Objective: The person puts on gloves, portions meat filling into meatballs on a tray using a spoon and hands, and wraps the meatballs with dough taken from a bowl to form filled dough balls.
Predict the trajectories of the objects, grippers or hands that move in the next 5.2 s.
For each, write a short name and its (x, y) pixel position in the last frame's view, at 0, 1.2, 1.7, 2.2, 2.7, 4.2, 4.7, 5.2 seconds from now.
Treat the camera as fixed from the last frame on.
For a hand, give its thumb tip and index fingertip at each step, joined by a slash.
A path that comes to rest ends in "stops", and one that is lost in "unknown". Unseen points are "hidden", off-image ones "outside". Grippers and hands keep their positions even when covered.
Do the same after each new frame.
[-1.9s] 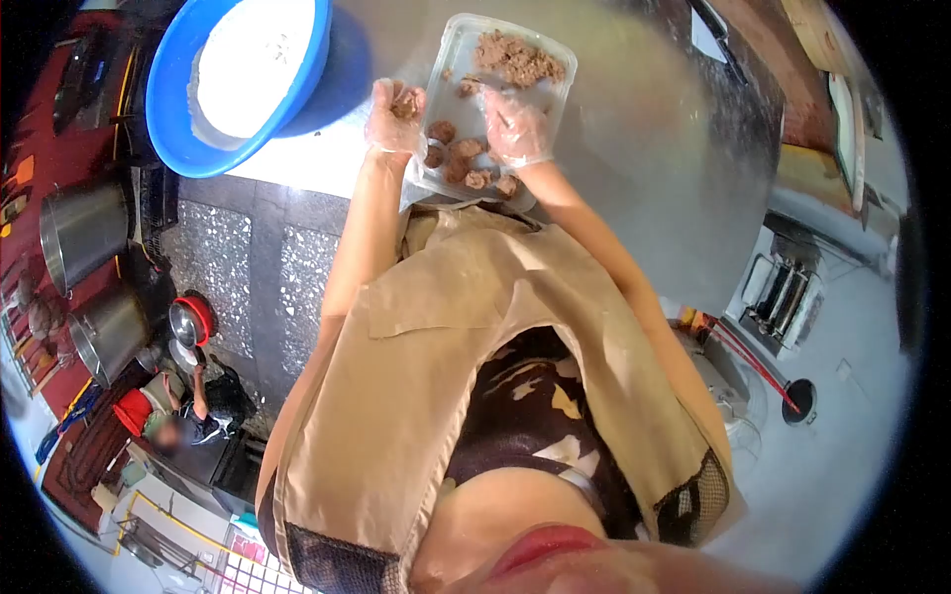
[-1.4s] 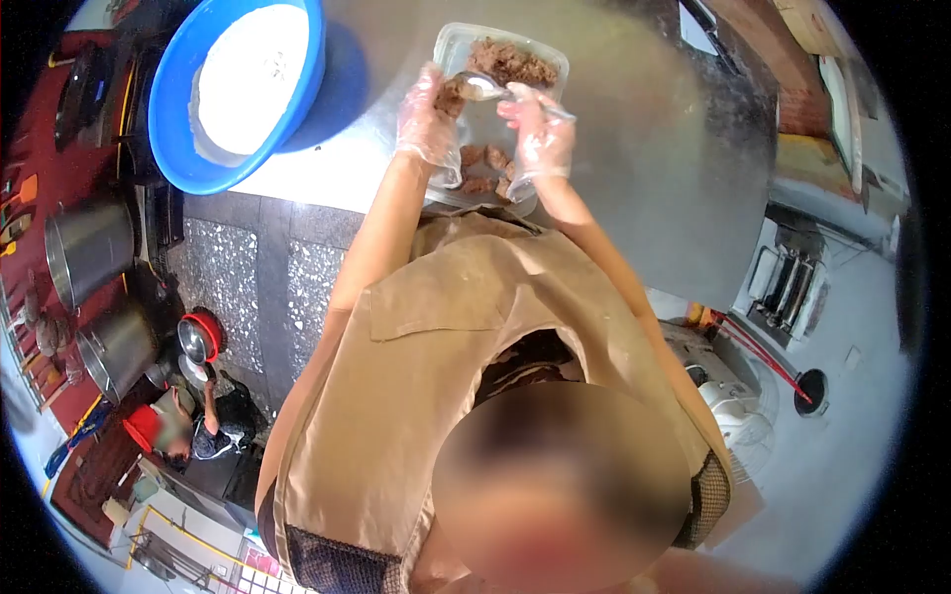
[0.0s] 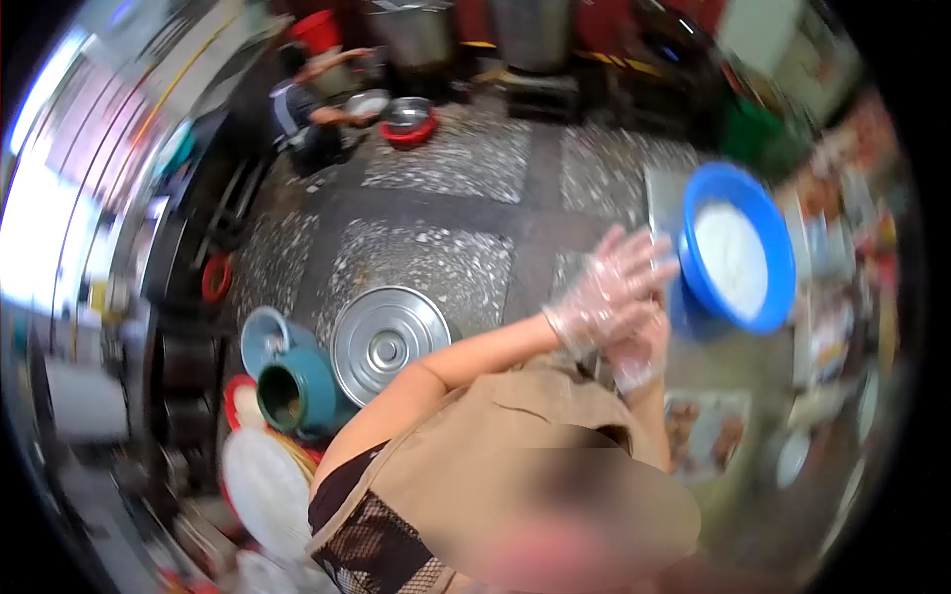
metal spoon: (727, 470) (727, 470) (742, 465) (727, 458) (732, 459) (745, 449) (731, 423) (732, 431)
left hand: (646, 318)/(674, 276) (674, 338)/(677, 318) (698, 402)/(709, 392) (716, 426)/(725, 418) (722, 413)/(727, 405) (736, 392)/(733, 390) (735, 378)/(732, 387) (732, 407)/(731, 398)
right hand: (667, 291)/(646, 256) (730, 479)/(721, 467) (735, 470)/(743, 468) (720, 460)/(726, 457) (728, 462)/(732, 458) (733, 451)/(746, 451) (728, 429)/(730, 427) (736, 450)/(728, 441)

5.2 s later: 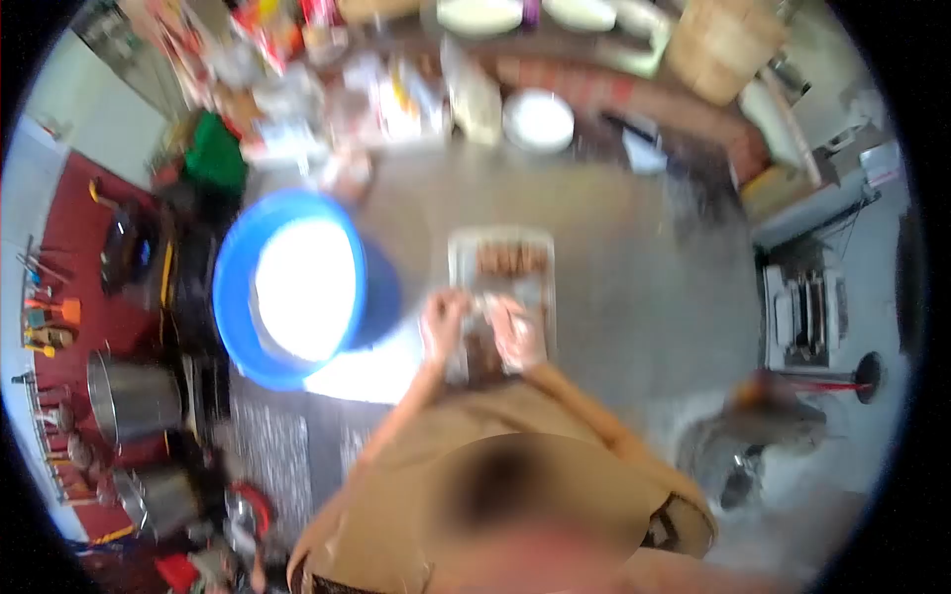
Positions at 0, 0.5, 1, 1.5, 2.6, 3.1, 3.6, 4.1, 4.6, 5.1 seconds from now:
metal spoon: (487, 303) (528, 281) (562, 261) (562, 261) (562, 261) (562, 261) (562, 261) (562, 261) (548, 257) (499, 267)
brown meatball: (450, 306) (457, 308) hidden hidden (448, 315) (494, 311) (504, 312) (487, 318) stops
left hand: (460, 297)/(451, 291) (451, 290)/(461, 290) (505, 359)/(512, 316) (475, 358)/(469, 307) (456, 324)/(421, 274) (429, 324)/(402, 293) (380, 353)/(371, 335) (383, 368)/(373, 350) (421, 355)/(416, 337) (464, 339)/(460, 322)
right hand: (511, 293)/(499, 307) (551, 263)/(572, 255) (470, 326)/(438, 305) (495, 281)/(435, 286) (481, 283)/(443, 299) (502, 300)/(502, 289) (514, 299)/(506, 293) (525, 293)/(533, 273) (546, 261)/(549, 257) (503, 284)/(494, 265)

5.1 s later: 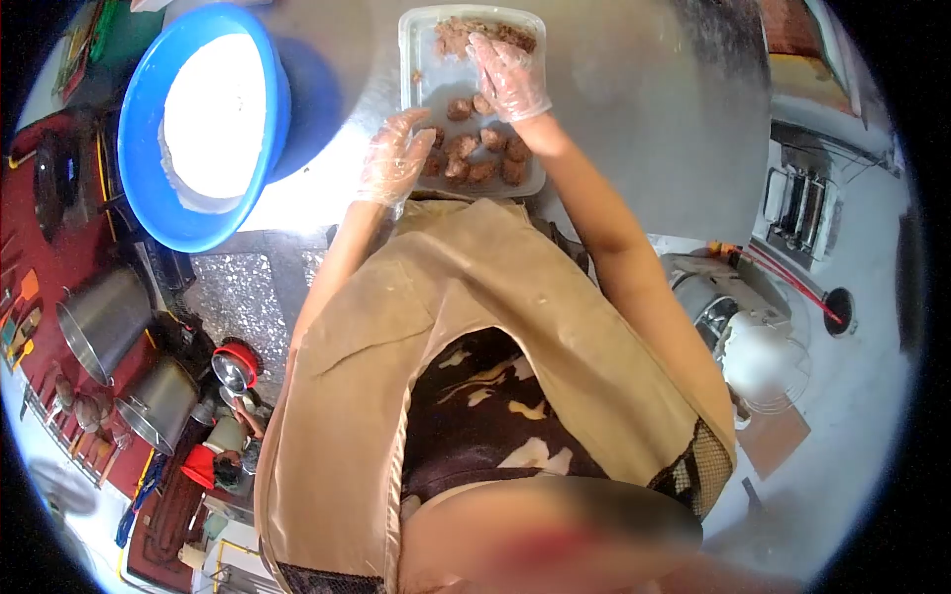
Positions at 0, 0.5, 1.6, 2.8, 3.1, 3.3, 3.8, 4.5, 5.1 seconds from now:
metal spoon: (478, 43) (490, 41) (524, 41) (473, 54) (478, 34) (478, 35) (480, 36) (540, 30) (540, 30)
brown meatball: hidden hidden (441, 50) (433, 47) (433, 35) (434, 35) (403, 13) (484, 79) hidden
left hand: (430, 134)/(424, 112) (421, 126)/(422, 105) (423, 37)/(439, 33) (351, 43)/(436, 26) (357, 23)/(444, 12) (371, 13)/(447, 12) outside (498, 74)/(492, 54) (522, 157)/(543, 71)
right hand: (483, 65)/(472, 39) (492, 44)/(491, 41) (533, 53)/(526, 40) (501, 84)/(490, 68) (511, 74)/(498, 54) (501, 86)/(479, 67) (505, 64)/(484, 47) (537, 27)/(480, 22) (498, 41)/(408, 40)

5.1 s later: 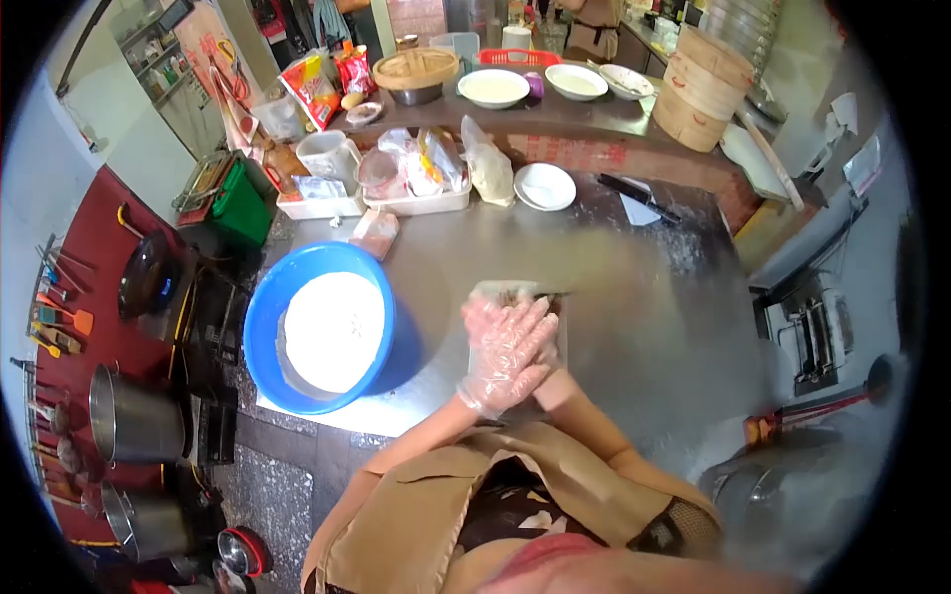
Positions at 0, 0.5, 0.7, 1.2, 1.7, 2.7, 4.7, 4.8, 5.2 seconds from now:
white dough ball: hidden hidden hidden hidden hidden hidden hidden (255, 331) (280, 325)
left hand: (539, 358)/(544, 309) (430, 324)/(411, 281) (378, 357)/(377, 336) (417, 373)/(414, 363) (480, 354)/(491, 334) (441, 361)/(418, 331) (271, 362)/(257, 345) (256, 351)/(243, 334) (251, 317)/(266, 313)
right hand: (525, 300)/(479, 301) (529, 302)/(521, 318) (507, 311)/(496, 332) (543, 312)/(538, 312) (532, 358)/(534, 346) (524, 347)/(528, 329) (286, 320)/(291, 324) (285, 298)/(258, 320) (298, 318)/(302, 308)

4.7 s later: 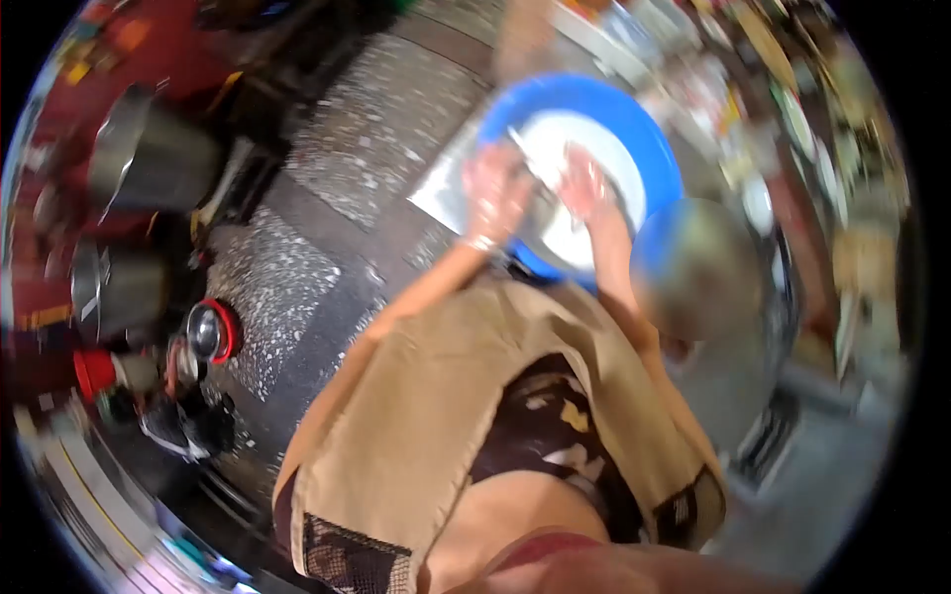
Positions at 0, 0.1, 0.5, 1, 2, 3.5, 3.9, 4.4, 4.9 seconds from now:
white dough ball: hidden (558, 148) (584, 161) (560, 182) (601, 208) (621, 206) (632, 211) (613, 177) (602, 176)
left hand: (531, 188)/(521, 155) (550, 176)/(536, 138) (567, 130)/(580, 137) (561, 157)/(559, 154) (625, 202)/(645, 176) (633, 205)/(642, 175) (643, 217)/(657, 193) (596, 142)/(617, 158) (607, 156)/(609, 146)
right hand: (572, 152)/(555, 151) (628, 148)/(573, 139) (609, 171)/(603, 156) (568, 207)/(565, 203) (606, 184)/(584, 167) (633, 195)/(617, 170) (652, 191)/(622, 165) (628, 206)/(640, 169) (635, 194)/(640, 172)

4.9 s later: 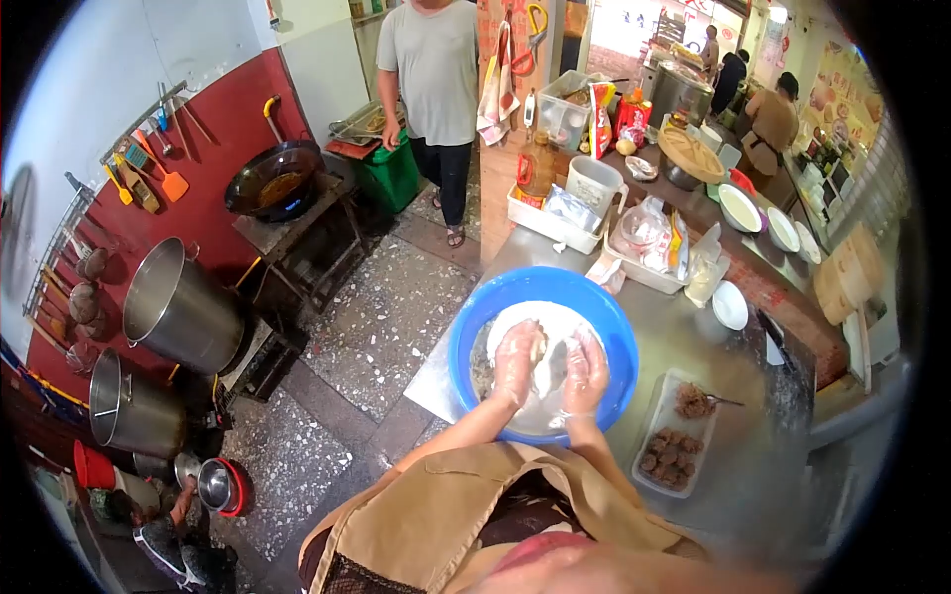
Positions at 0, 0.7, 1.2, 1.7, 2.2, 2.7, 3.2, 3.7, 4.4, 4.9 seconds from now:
white dough ball: (536, 347) hidden hidden hidden hidden hidden hidden hidden outside (423, 579)
left hand: (535, 331)/(541, 321) (559, 383)/(576, 356) (565, 393)/(576, 353) (458, 409)/(453, 399) (393, 545)/(353, 527) outside outside outside outside (450, 573)/(396, 581)
right hand: (562, 354)/(566, 334) (575, 340)/(543, 324) (566, 354)/(532, 344) (460, 364)/(416, 391) (347, 521)/(326, 533) outside outside outside outside (468, 564)/(446, 545)

